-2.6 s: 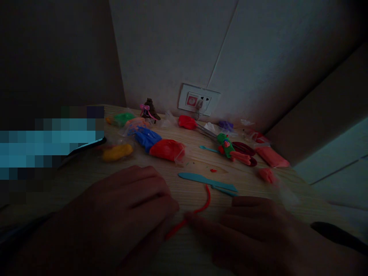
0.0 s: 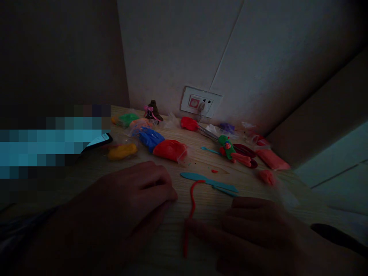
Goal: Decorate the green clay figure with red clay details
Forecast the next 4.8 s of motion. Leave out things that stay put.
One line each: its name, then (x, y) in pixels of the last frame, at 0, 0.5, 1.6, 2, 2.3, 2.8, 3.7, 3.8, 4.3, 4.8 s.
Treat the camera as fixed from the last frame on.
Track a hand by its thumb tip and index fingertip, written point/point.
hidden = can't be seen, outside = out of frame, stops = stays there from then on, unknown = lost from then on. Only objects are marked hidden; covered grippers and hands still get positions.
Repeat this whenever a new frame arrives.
thin red clay strand: (192, 212) (195, 215) (192, 216) (192, 215) (187, 214) (195, 217) (189, 218) stops
right hand: (214, 254)/(188, 226) (211, 261)/(187, 232) (213, 272)/(185, 239) outside/(190, 249) outside/(185, 247) (215, 268)/(184, 244) outside/(188, 257) outside/(183, 256) outside/(186, 255) outside/(185, 258)

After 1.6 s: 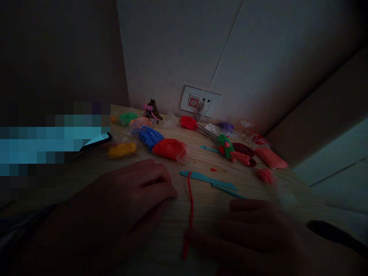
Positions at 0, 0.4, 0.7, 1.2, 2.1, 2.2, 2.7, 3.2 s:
thin red clay strand: (191, 213) (192, 213) (186, 212) (194, 215) (188, 215) stops
right hand: (212, 268)/(184, 236) (216, 273)/(189, 245) (214, 272)/(184, 244) (214, 264)/(183, 241) outside/(187, 253) outside/(182, 252) outside/(185, 252) outside/(184, 254)

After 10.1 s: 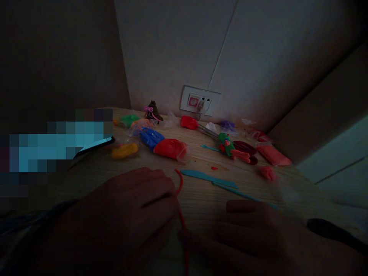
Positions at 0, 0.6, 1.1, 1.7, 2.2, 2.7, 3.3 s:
thin red clay strand: (182, 219) (189, 216) (187, 227) (193, 225) (195, 227) (195, 227) (207, 235)
left hand: (172, 206)/(172, 220) (171, 206)/(173, 222) (170, 206)/(173, 224) (169, 205)/(176, 218) (159, 185)/(173, 199) (171, 198)/(172, 207) (176, 206)/(189, 198)
right hand: (214, 270)/(184, 238) (211, 258)/(187, 231) (212, 259)/(182, 225) (214, 247)/(190, 222) (220, 226)/(202, 218) (212, 214)/(190, 227) (187, 237)/(209, 239)

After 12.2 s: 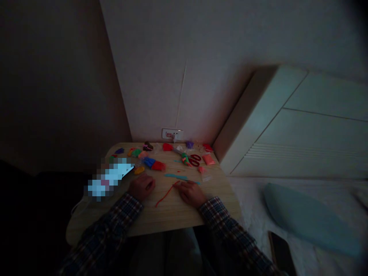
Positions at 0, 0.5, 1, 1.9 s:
right hand: (176, 196)/(173, 188) (179, 193)/(172, 186) (177, 183)/(174, 182) (181, 180)/(178, 181)

